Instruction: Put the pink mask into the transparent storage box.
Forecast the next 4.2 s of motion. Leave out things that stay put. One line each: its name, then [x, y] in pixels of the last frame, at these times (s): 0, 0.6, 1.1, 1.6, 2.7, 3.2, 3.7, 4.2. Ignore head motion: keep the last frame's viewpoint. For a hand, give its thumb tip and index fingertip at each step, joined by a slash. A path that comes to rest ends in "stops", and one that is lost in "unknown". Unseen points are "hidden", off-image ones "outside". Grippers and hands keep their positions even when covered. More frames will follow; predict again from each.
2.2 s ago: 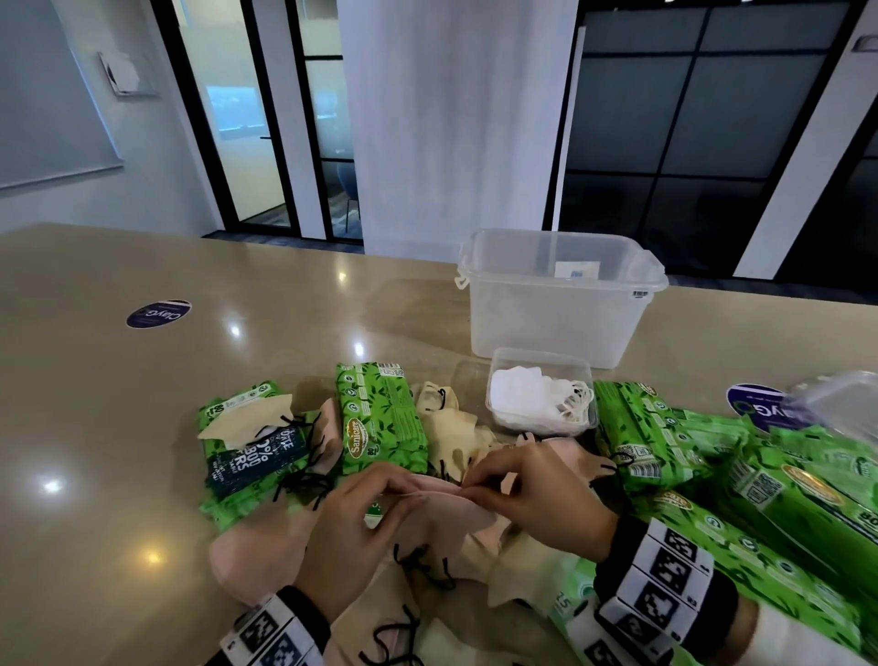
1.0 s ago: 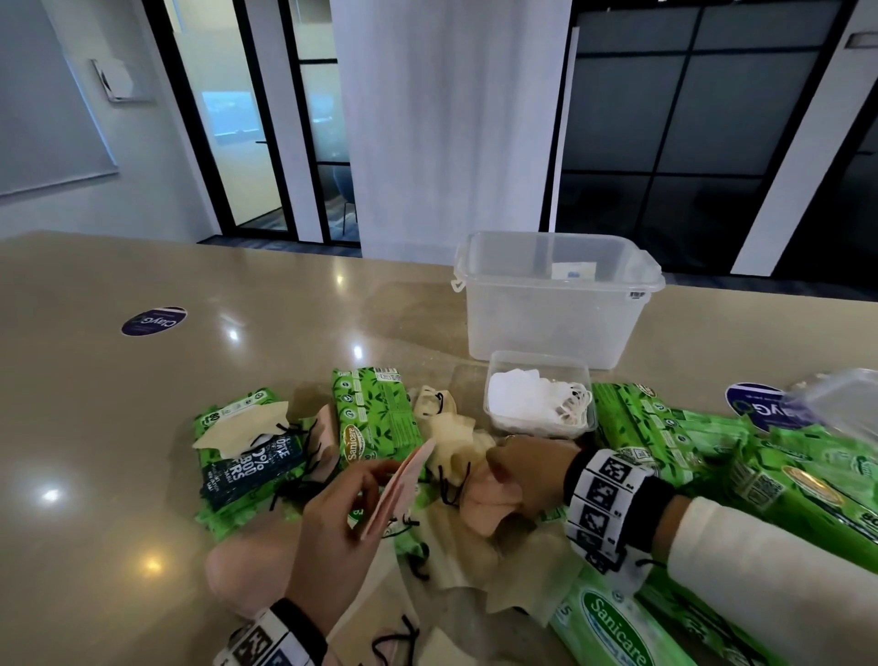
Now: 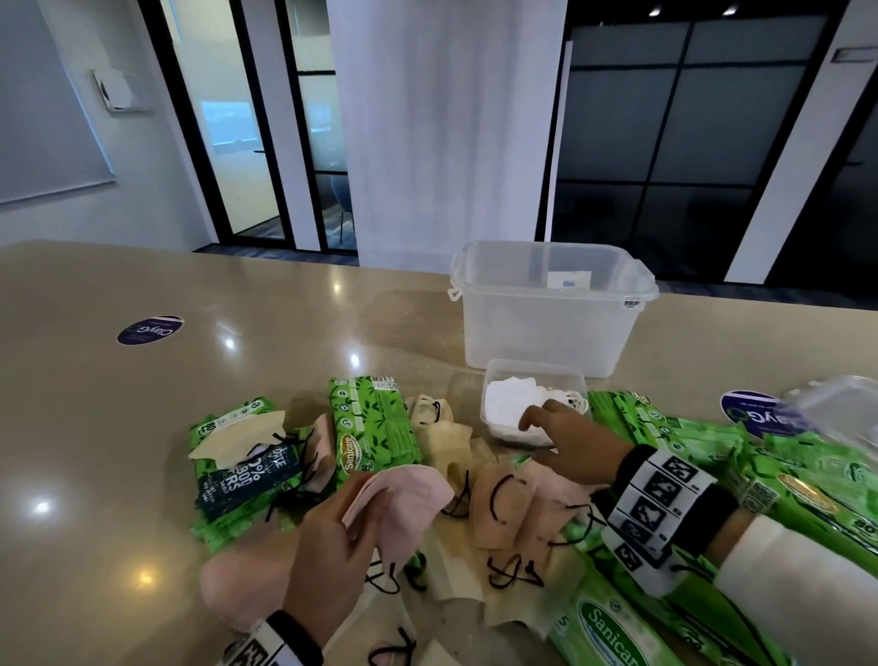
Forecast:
stack of pink masks: [406, 507] [410, 509] [417, 514] [414, 516] [420, 524] [425, 530] [419, 528] [416, 524]
pink mask: [505, 505] [506, 509] [432, 435] [414, 491] hidden hidden hidden hidden
pink mask: [551, 515] [551, 515] [551, 515] [551, 515] [503, 494] [424, 498] [407, 513] hidden
left hand: [390, 502]/[400, 481] [392, 499]/[396, 481] [397, 494]/[406, 493] [400, 497]/[407, 496] [410, 511]/[395, 509] [413, 518]/[398, 516] [413, 509]/[395, 513] [408, 511]/[387, 472]
right hand: [534, 454]/[524, 433] [495, 479]/[490, 467] [475, 451]/[480, 447] [459, 503]/[450, 499] [507, 459]/[513, 460] [447, 486]/[442, 484] [439, 480]/[434, 482] [563, 496]/[535, 456]

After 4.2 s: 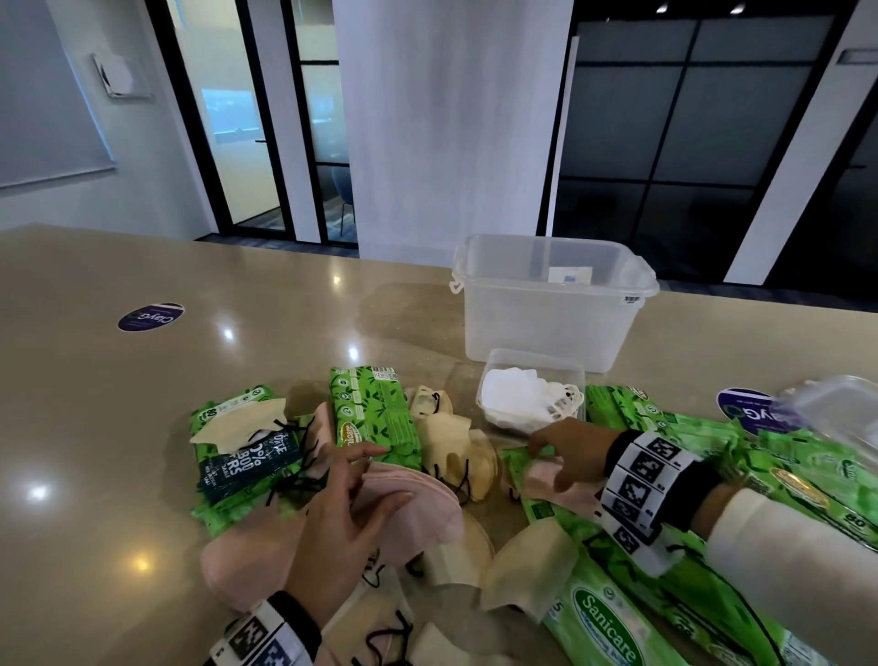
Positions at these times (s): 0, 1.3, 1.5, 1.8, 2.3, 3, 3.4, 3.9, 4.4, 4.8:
pink mask: [560, 485] [431, 467] [413, 470] [406, 477] hidden hidden hidden hidden hidden hidden
pink mask: hidden hidden hidden hidden hidden [493, 448] [497, 485] [494, 483] [402, 456] [405, 475]
left hand: [406, 499]/[387, 459] [404, 495]/[403, 490] [402, 497]/[404, 487] [399, 486]/[409, 478] [388, 486]/[368, 440] [394, 487]/[395, 469] [390, 487]/[392, 475] [391, 487]/[386, 472] [395, 493]/[395, 484] [391, 488]/[393, 468]
right hand: [559, 488]/[532, 449] [446, 459]/[444, 467] [438, 467]/[426, 470] [442, 475]/[422, 481] [491, 443]/[474, 434] [506, 423]/[506, 422] [552, 453]/[537, 456] [500, 460]/[490, 442] [442, 463]/[441, 461] [442, 480]/[432, 482]

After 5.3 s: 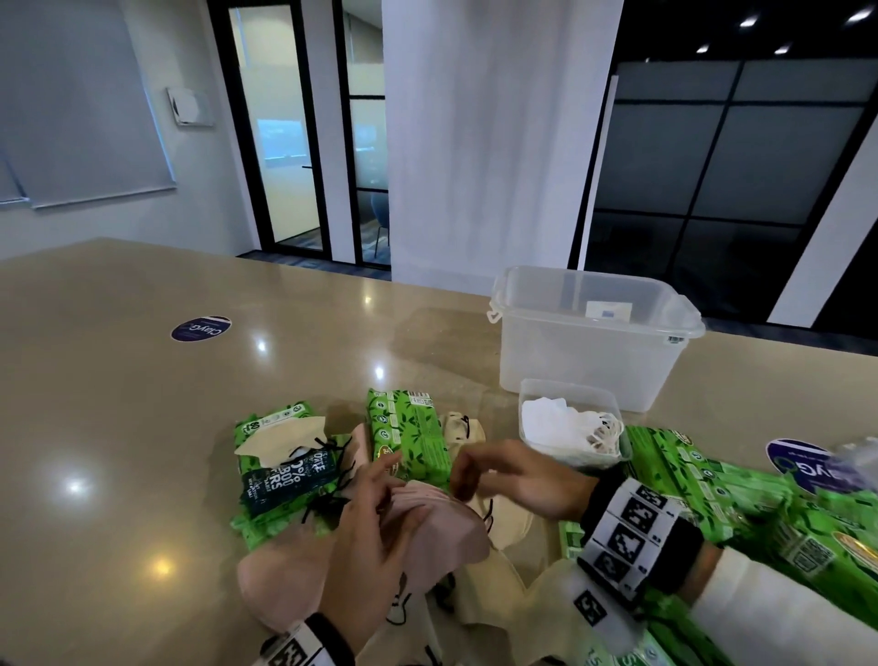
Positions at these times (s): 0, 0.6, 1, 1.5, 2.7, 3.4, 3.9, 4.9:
stack of pink masks: [439, 530] [389, 523] [407, 526] [463, 562] [452, 540] [451, 543] [480, 559] [572, 567]
pink mask: [357, 453] [351, 448] [398, 413] [486, 498] [453, 509] hidden hidden hidden
pink mask: [284, 577] [284, 577] [284, 577] [284, 577] [284, 577] [284, 577] [284, 577] [305, 569]
left hand: [424, 505]/[409, 468] [375, 503]/[375, 498] [401, 504]/[397, 503] [456, 539]/[450, 534] [432, 519]/[437, 515] [433, 521]/[436, 511] [474, 542]/[460, 513] [309, 622]/[320, 522]
right hand: [468, 483]/[451, 488] [376, 467]/[364, 472] [438, 411]/[421, 389] [521, 518]/[487, 487] [483, 513]/[474, 505] [483, 534]/[469, 519] [488, 564]/[486, 550] [585, 567]/[573, 551]

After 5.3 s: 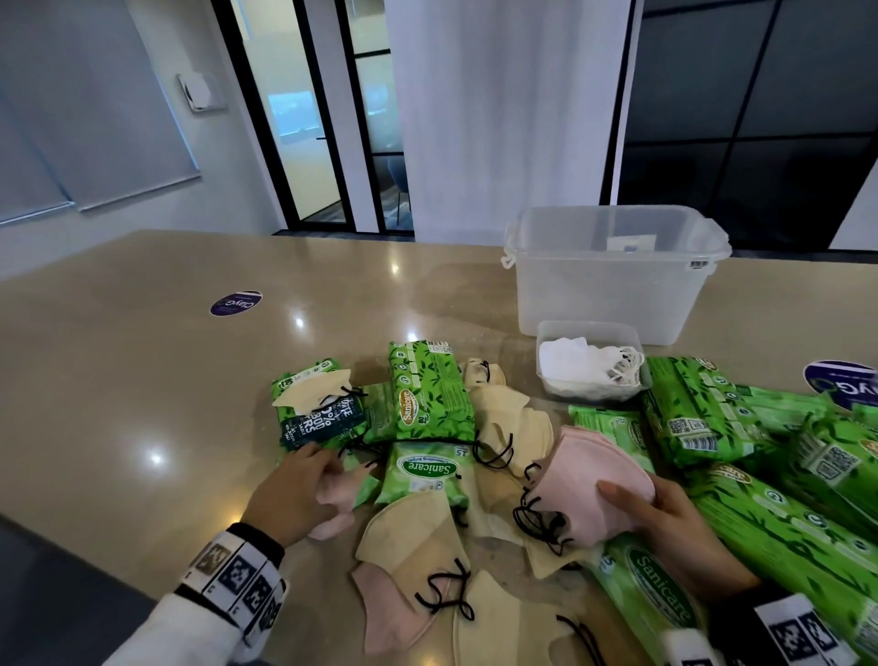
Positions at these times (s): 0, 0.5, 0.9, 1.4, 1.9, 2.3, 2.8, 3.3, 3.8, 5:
stack of pink masks: [583, 490] [585, 489] [585, 486] [592, 511] [582, 500] stops
pink mask: [340, 497] [416, 460] [492, 499] [585, 510] hidden hidden hidden hidden hidden hidden
pink mask: [388, 612] [388, 612] [388, 612] [388, 612] [388, 612] [388, 612] [395, 623] [397, 545] [380, 520] [456, 527]
beige mask: [412, 541] [412, 541] [412, 541] [412, 541] [412, 541] [412, 541] [427, 547] [429, 492] [428, 482] [415, 480]
left hand: [342, 508]/[343, 476] [435, 474]/[426, 413] [497, 479]/[500, 463] [611, 479]/[604, 465] [591, 427]/[580, 410] [430, 524]/[422, 493] [407, 581]/[397, 511] [425, 485]/[403, 437] [403, 482]/[421, 426] [438, 483]/[451, 487]
right hand: [596, 494]/[586, 474] [597, 491]/[586, 476] [597, 490]/[583, 473] [611, 470]/[598, 453] [598, 489]/[594, 459] [603, 492]/[597, 457] [601, 499]/[595, 460] [602, 508]/[589, 460] [593, 495]/[591, 460] [594, 494]/[589, 460]

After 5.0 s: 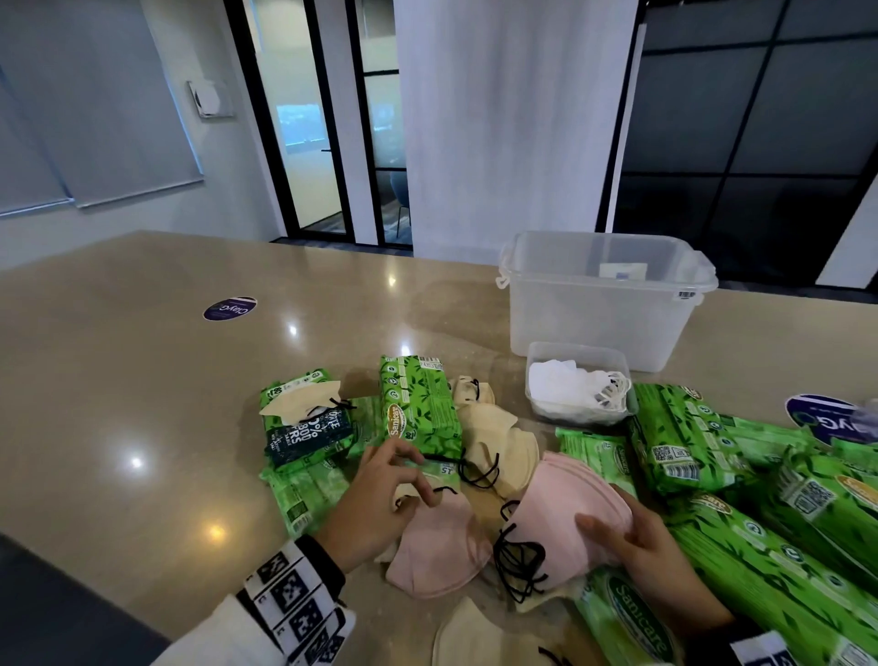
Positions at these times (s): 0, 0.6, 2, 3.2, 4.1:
stack of pink masks: [565, 519] [561, 522] [565, 521] [565, 537] [572, 540]
pink mask: [439, 547] [453, 550] [439, 506] [581, 532] hidden
left hand: [423, 500]/[436, 505] [454, 577]/[463, 512] [448, 479]/[443, 478] [601, 499]/[594, 486] [615, 509]/[593, 470]
right hand: [579, 519]/[575, 484] [577, 518]/[576, 485] [582, 518]/[577, 481] [596, 505]/[586, 491] [573, 547]/[585, 499]

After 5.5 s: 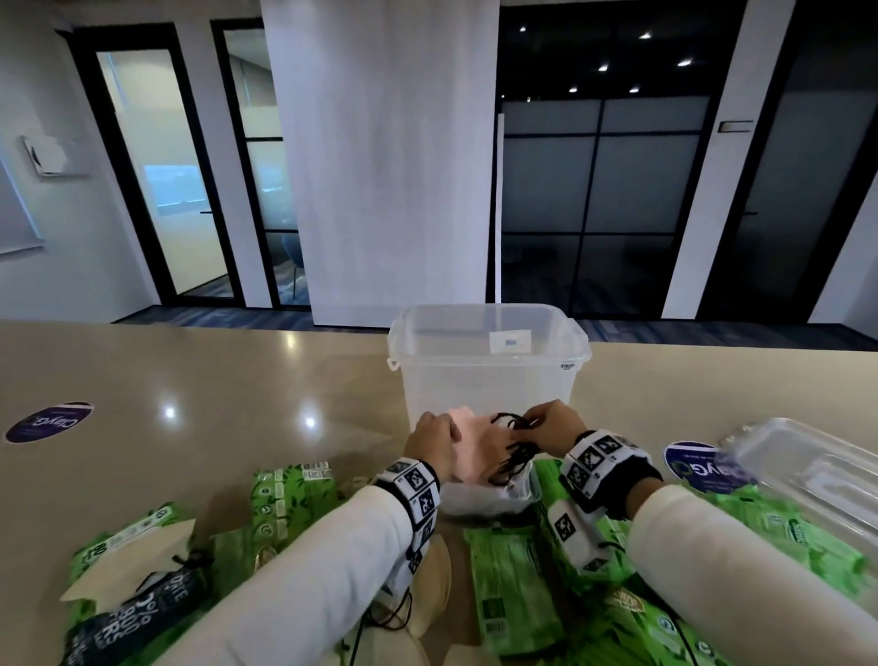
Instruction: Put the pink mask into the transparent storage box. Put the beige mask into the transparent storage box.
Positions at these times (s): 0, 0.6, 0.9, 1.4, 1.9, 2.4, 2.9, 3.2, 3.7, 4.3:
stack of pink masks: [477, 446] [483, 458] [472, 466] [469, 469] stops
beige mask: [132, 563] [132, 563] [132, 563] [132, 563] [152, 549] [173, 534] [177, 564] [236, 574] [348, 647] [370, 662]
left hand: [442, 440]/[459, 438] [478, 471]/[477, 437] [484, 519]/[475, 452] [474, 496]/[486, 454] [350, 449]/[352, 430] [180, 584]/[186, 507] [165, 589]/[166, 567] [220, 586]/[225, 577] [343, 629]/[346, 584] [346, 645]/[375, 646]
right hand: [508, 434]/[517, 429] [483, 471]/[481, 420] [505, 533]/[498, 463] [510, 512]/[503, 470] [502, 520]/[494, 468] outside/[474, 590] outside/[477, 620] outside/[472, 622] outside/[448, 617] outside/[428, 665]

